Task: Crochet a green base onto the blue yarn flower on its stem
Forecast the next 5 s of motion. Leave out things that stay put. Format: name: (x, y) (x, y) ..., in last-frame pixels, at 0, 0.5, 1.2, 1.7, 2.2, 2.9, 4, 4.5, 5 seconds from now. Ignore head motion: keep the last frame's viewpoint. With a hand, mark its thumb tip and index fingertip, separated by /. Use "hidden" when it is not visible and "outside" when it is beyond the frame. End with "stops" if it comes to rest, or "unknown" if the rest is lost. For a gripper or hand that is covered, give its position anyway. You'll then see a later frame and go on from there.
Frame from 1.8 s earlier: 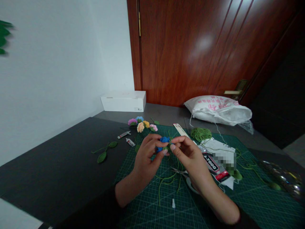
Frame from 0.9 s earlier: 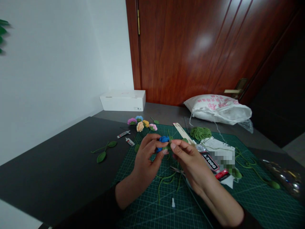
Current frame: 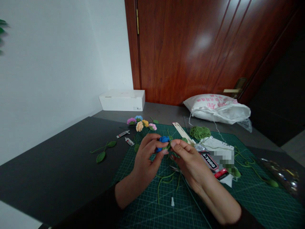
right hand: (171, 142)/(171, 145) (171, 142)/(172, 147) (170, 143)/(172, 147) (171, 143)/(173, 146) (171, 143)/(172, 140) (170, 143)/(171, 144) (167, 146)/(169, 138) (170, 143)/(171, 143) (174, 143)/(173, 146)

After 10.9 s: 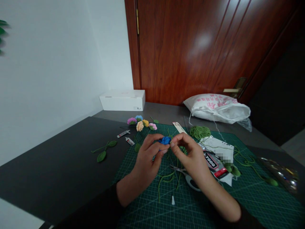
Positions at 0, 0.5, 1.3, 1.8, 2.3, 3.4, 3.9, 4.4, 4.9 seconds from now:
blue crocheted flower on stem: (165, 141) (164, 142) (166, 145) (166, 145) (165, 144) (165, 144) (164, 157) (170, 163) (166, 158)
metal yarn needle: hidden hidden hidden hidden hidden (156, 139) (171, 132) (186, 125) hidden
left hand: (164, 149)/(170, 150) (165, 150)/(168, 145) (168, 152)/(169, 146) (169, 152)/(166, 143) (167, 150)/(168, 143) (164, 145)/(164, 136) (174, 159)/(171, 157) (175, 160)/(177, 163) (170, 150)/(168, 154)
right hand: (171, 144)/(172, 146) (173, 140)/(174, 140) (176, 140)/(176, 142) (174, 142)/(174, 145) (171, 142)/(175, 149) (170, 142)/(170, 153) (168, 149)/(169, 152) (193, 125)/(194, 134) (170, 150)/(171, 153)

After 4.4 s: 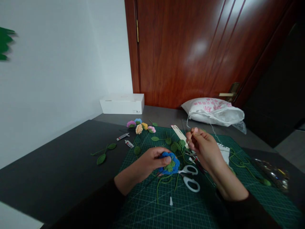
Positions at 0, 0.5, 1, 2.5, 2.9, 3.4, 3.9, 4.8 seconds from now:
blue crocheted flower on stem: (169, 164) (165, 159) (165, 160) hidden (162, 151) (163, 153) stops
white-handled scissors: (187, 175) (187, 175) (187, 175) (192, 175) (175, 172) (173, 169) stops
left hand: (174, 161)/(175, 164) (169, 151)/(167, 156) (170, 155)/(169, 149) unknown
right hand: (190, 128)/(192, 136) (169, 151)/(170, 154) (168, 144)/(170, 151) (198, 181)/(197, 179) (177, 173)/(170, 172) (174, 170)/(168, 173) (172, 173)/(169, 172) (171, 174)/(168, 171)

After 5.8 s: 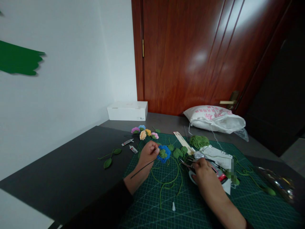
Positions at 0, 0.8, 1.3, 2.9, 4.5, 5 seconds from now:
blue crocheted flower on stem: hidden (167, 166) (165, 143) (159, 140) stops
white-handled scissors: (192, 171) (196, 176) stops
right hand: (197, 175)/(191, 169) (162, 172)/(164, 156) (163, 144)/(162, 137) unknown

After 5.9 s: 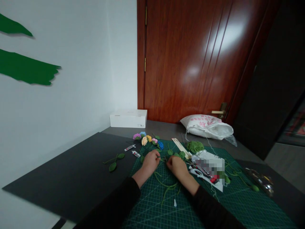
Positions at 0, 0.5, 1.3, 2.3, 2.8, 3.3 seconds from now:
metal yarn needle: (163, 159) hidden hidden (171, 156) (172, 159) hidden
long cream needle card: (181, 148) (181, 148) (190, 146) (170, 149) (170, 149) (172, 156)
left hand: (158, 159)/(160, 158) (161, 159)/(167, 159) (188, 132)/(186, 129) (169, 157)/(169, 152) (167, 155)/(170, 154) (169, 154)/(170, 159)
right hand: (167, 162)/(169, 163) (208, 151)/(209, 154) (202, 151)/(202, 154) (175, 158)/(176, 163) (177, 160)/(175, 164) (179, 159)/(178, 163)

